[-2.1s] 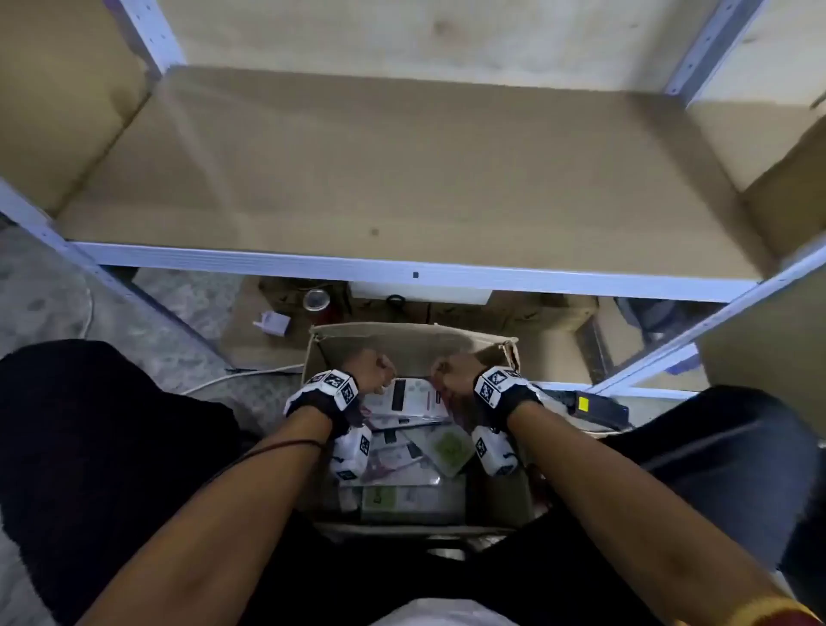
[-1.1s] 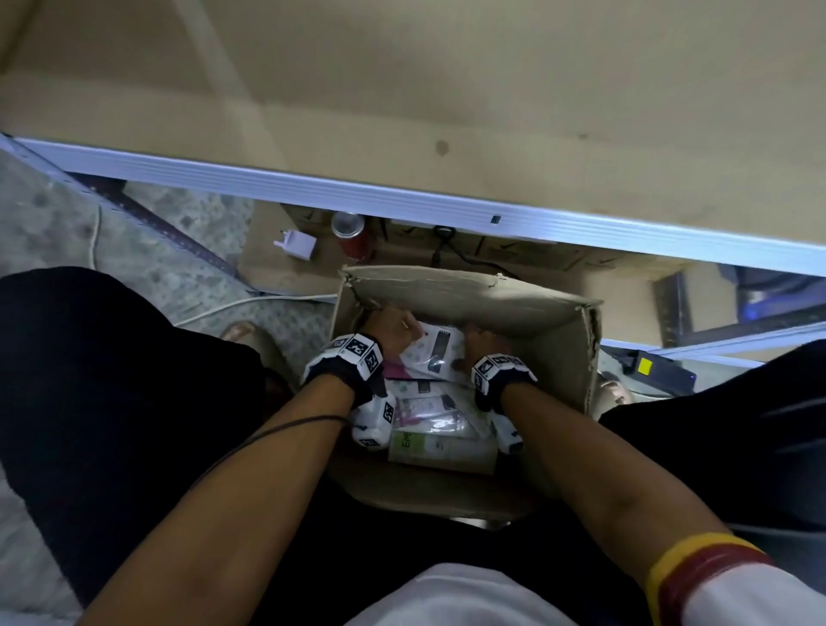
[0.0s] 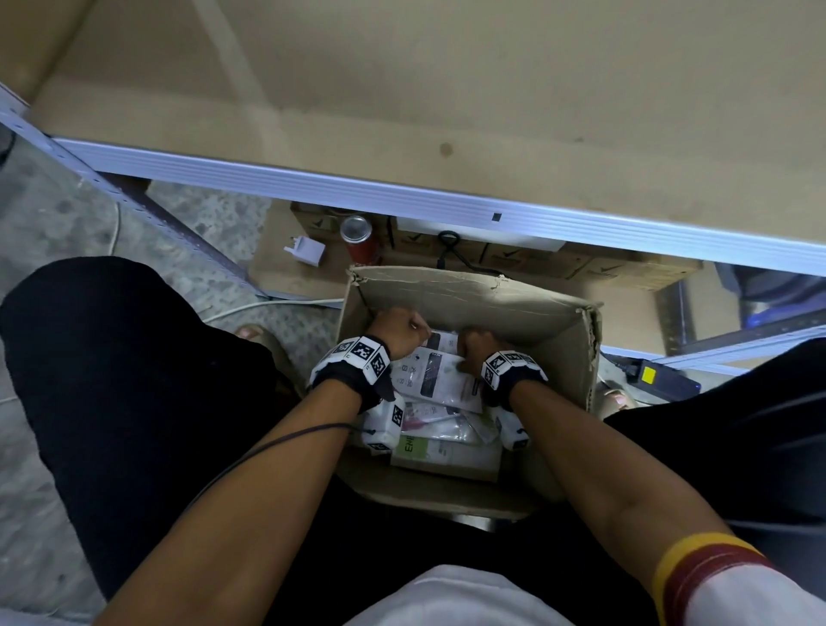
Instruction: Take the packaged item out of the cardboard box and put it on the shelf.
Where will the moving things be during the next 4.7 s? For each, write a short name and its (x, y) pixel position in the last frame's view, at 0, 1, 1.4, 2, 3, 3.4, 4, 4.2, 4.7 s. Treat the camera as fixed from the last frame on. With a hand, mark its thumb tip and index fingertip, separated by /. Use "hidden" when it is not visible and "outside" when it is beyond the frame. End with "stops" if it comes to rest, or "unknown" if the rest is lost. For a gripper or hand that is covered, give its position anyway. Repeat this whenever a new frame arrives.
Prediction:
pink and white packet bundle: (432, 374) (438, 379) (456, 379) (467, 330) (457, 309) stops
pink and white packet: hidden hidden hidden (455, 363) (459, 378) (472, 388) (458, 385) (470, 398) (468, 397)
left hand: (425, 330)/(429, 336) (430, 336)/(433, 343) (424, 342)/(421, 354) (443, 391)/(434, 380) (425, 365)/(422, 343) (443, 361)/(445, 360) (439, 339)/(445, 324) (466, 348)/(463, 343) (456, 345)/(463, 339)
right hand: (460, 363)/(466, 345) (469, 370)/(472, 363) (489, 367)/(492, 361) (522, 319)/(508, 300) (514, 307)/(502, 293) (511, 314)/(504, 297) (515, 305)/(504, 294) stops

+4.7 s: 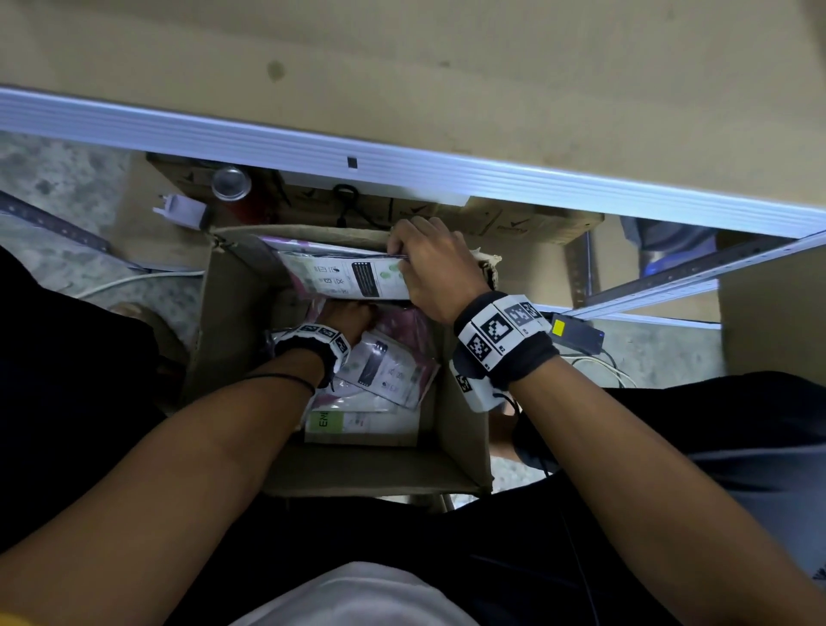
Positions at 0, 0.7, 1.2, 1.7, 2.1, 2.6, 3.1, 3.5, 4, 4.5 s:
pink and white packet bundle: (348, 274) (352, 285) (384, 301) (438, 275) (557, 109) (376, 22) outside outside outside outside
pink and white packet: (381, 367) (375, 374) (383, 358) (349, 317) outside outside outside outside outside outside
left hand: (364, 313)/(374, 306) (354, 329)/(356, 334) (361, 311)/(365, 319) (306, 237)/(305, 252) outside outside outside outside outside outside
right hand: (414, 262)/(397, 250) (413, 262)/(396, 253) (432, 278)/(415, 263) (497, 243)/(485, 218) (611, 127)/(647, 121) (446, 48)/(459, 62) outside outside outside outside

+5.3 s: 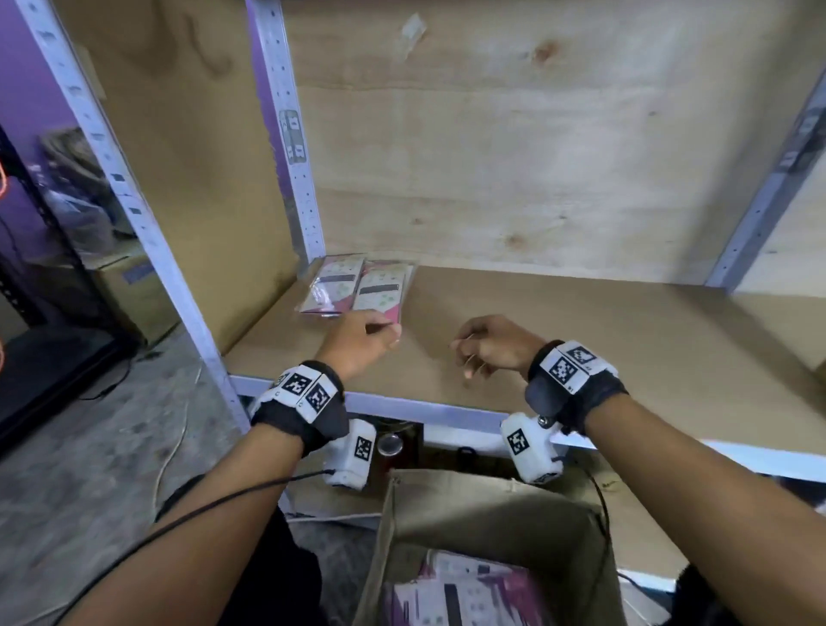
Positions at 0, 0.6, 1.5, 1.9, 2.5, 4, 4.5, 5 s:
purple and white packet bundle: (452, 603) (452, 603) (455, 611) (454, 617) (457, 625) outside (478, 579) (484, 573)
left hand: (398, 329)/(398, 338) (475, 494)/(472, 505) (433, 571)/(429, 569) (435, 585)/(420, 599) (437, 586)/(427, 610) (430, 599)/(424, 609) (432, 620)/(433, 605) outside
right hand: (458, 348)/(457, 349) (527, 509)/(524, 513) (481, 572)/(485, 586) (483, 602)/(474, 570) (496, 616)/(489, 571) (513, 603)/(508, 599) (527, 563)/(518, 539) (528, 556)/(519, 540)

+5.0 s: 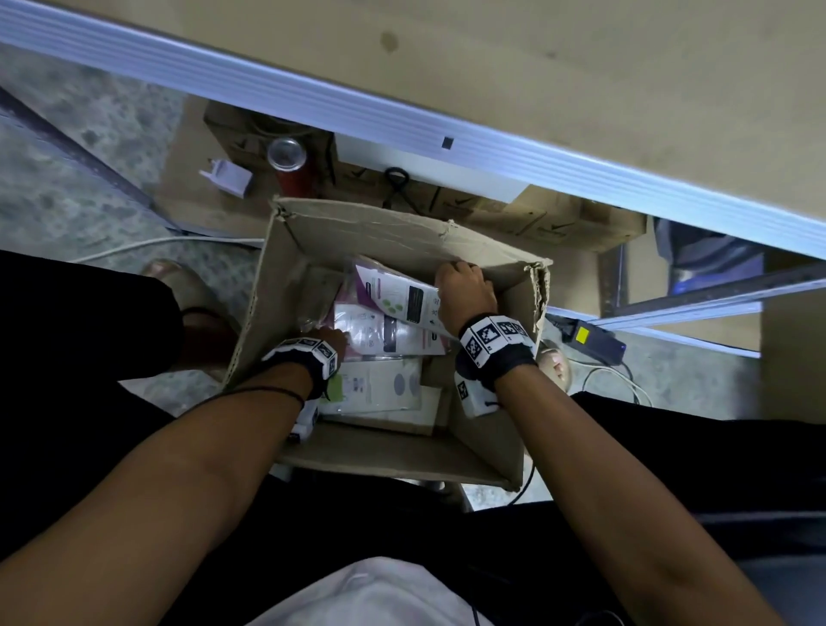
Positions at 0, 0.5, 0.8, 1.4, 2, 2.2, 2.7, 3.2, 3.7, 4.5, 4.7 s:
purple and white packet bundle: (403, 298) (400, 298) (399, 299) (394, 301) (401, 318) (407, 321) (472, 317) (702, 286) outside outside outside
white packet with green EHE label: (372, 386) (392, 405) (390, 403) (385, 403) (375, 386) (373, 376) (373, 395) (387, 249) outside outside outside
left hand: (330, 358)/(340, 346) (357, 389)/(366, 382) (355, 372)/(362, 373) (348, 380)/(353, 369) (353, 342)/(353, 333) (343, 332)/(347, 332) (334, 261)/(344, 283) outside outside unknown
right hand: (448, 299)/(442, 281) (448, 301)/(441, 286) (444, 305)/(439, 286) (439, 307)/(437, 287) (452, 302)/(442, 284) (456, 293)/(446, 275) (540, 262)/(518, 264) outside/(778, 131) (726, 14)/(722, 49) outside outside

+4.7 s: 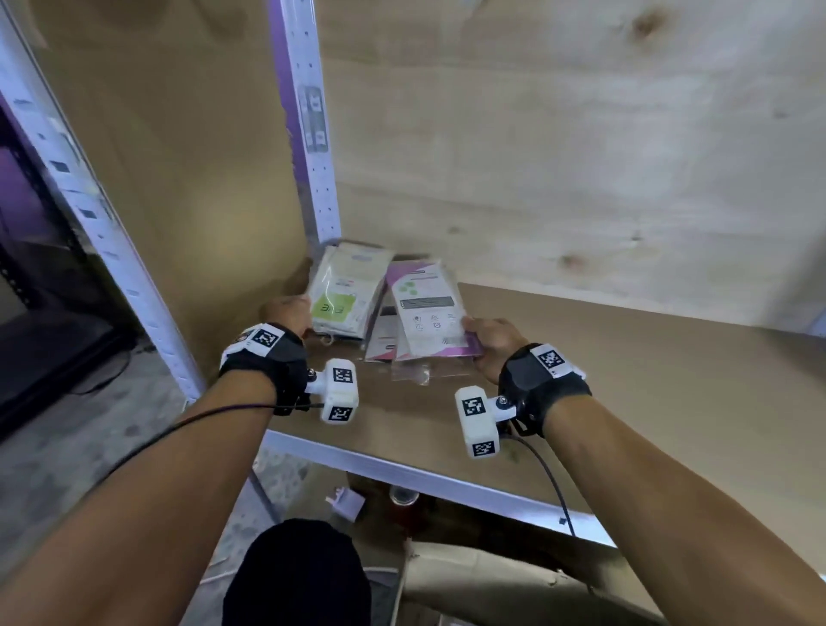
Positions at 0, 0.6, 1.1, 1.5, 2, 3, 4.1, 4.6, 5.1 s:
purple and white packet bundle: (429, 311) (395, 305) (397, 310) (397, 310) (397, 310) hidden hidden hidden hidden
white packet with green EHE label: (348, 289) (343, 295) (343, 291) (339, 313) (339, 313) hidden hidden hidden hidden
left hand: (307, 307)/(306, 305) (318, 297)/(314, 307) (337, 309)/(333, 303) (432, 411)/(436, 413) (518, 617)/outside outside outside outside outside
right hand: (458, 327)/(453, 334) (425, 326)/(426, 322) (455, 355)/(449, 354) (526, 473)/(530, 476) outside outside outside outside outside

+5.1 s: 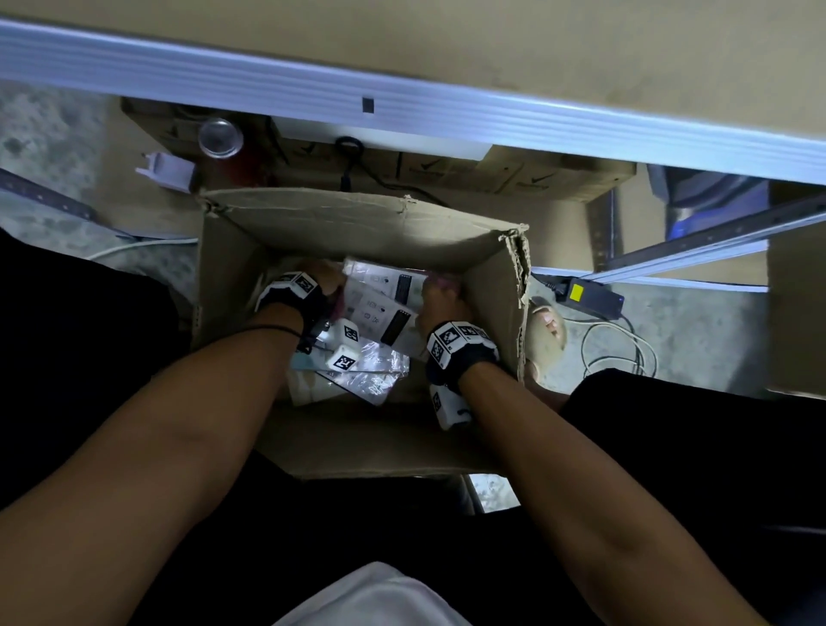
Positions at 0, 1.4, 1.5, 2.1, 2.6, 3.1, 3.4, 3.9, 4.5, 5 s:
pink and white packet bundle: (385, 320) (383, 287) (382, 286) (387, 287) (388, 292) (390, 293) (383, 296) (384, 296) (411, 308) (612, 188)
teal and white packet: (370, 360) (361, 349) (367, 355) (367, 382) (374, 385) (358, 383) (356, 390) (373, 391) (354, 458) outside
left hand: (345, 280)/(342, 275) (326, 328)/(333, 310) (332, 334)/(339, 314) (347, 339)/(346, 327) (345, 344)/(358, 341) (333, 334)/(338, 333) (330, 351)/(334, 345) (346, 347)/(352, 344) (302, 315)/(315, 324) unknown
right hand: (424, 318)/(426, 289) (422, 302)/(423, 289) (422, 303)/(425, 288) (426, 304)/(426, 293) (428, 308)/(427, 296) (429, 308)/(427, 300) (424, 306)/(425, 297) (430, 292)/(434, 271) (477, 259)/(469, 243) (742, 95)/(729, 84)

